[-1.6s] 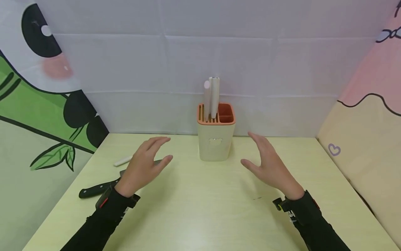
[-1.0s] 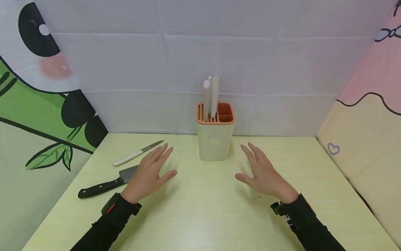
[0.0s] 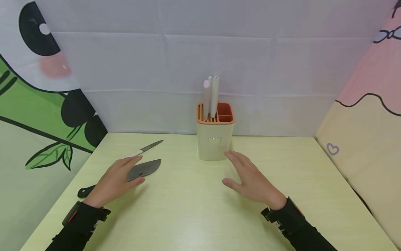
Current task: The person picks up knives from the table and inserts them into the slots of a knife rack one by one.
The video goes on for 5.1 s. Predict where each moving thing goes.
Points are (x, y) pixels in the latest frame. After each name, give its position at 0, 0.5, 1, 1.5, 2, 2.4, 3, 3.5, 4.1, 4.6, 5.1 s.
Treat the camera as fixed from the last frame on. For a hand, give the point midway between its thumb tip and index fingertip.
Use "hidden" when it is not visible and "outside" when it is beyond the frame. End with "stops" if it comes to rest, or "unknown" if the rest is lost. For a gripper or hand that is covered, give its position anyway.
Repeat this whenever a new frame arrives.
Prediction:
large black-handled kitchen knife: (122, 178) (122, 178) (122, 179) (122, 178) (131, 178) (146, 176) (176, 174) (201, 176) (214, 177) (216, 179) (217, 180)
left hand: (137, 168) (117, 177) (109, 185) (110, 185) (119, 185) (132, 183) (161, 179) (185, 180) (200, 181) (202, 183) (202, 184)
right hand: (218, 166) (211, 173) (209, 175) (210, 173) (213, 169) (218, 164) (226, 161) (230, 158) stops

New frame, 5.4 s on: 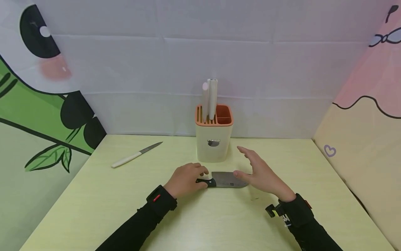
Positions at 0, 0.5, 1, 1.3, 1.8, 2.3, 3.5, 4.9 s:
large black-handled kitchen knife: (216, 181) (216, 181) (216, 181) (216, 181) (216, 181) (215, 181) (217, 171) (218, 152)
left hand: (201, 180) (190, 156) (181, 148) (179, 147) (178, 145) (178, 146) (173, 142) (177, 143)
right hand: (230, 160) (217, 166) (197, 172) (190, 179) (191, 183) (192, 182) (197, 169) (210, 138)

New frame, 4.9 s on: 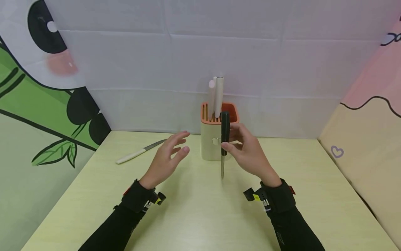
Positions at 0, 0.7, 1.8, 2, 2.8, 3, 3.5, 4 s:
large black-handled kitchen knife: (224, 151) (222, 152) (222, 152) (222, 152) (221, 151) (219, 150) (215, 144) (208, 134)
left hand: (183, 142) (188, 143) (220, 121) (222, 123) (220, 123) (219, 121) (215, 114) (208, 101)
right hand: (216, 136) (216, 137) (215, 138) (215, 138) (218, 135) (226, 130) (233, 126) (222, 126)

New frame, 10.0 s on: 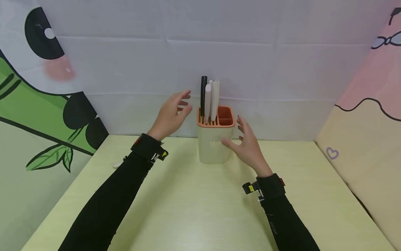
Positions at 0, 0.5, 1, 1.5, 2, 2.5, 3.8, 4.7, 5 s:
small white-handled paring knife: (117, 165) (117, 165) (117, 165) (117, 165) (117, 165) (117, 165) (138, 155) (149, 158) (154, 160)
left hand: (186, 99) (168, 121) (169, 148) (171, 156) (157, 150) (138, 151) (124, 163) (132, 165) (137, 167)
right hand: (225, 127) (231, 138) unknown

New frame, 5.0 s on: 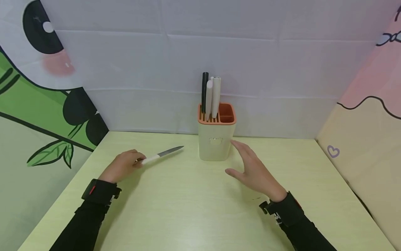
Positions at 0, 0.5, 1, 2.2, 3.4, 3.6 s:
small white-handled paring knife: (155, 157) (167, 163) (183, 170) (224, 177) stops
left hand: (138, 163) (148, 168) (163, 175) (204, 177) (204, 177) (205, 170)
right hand: (222, 156) (228, 152) (234, 149) (246, 151) stops

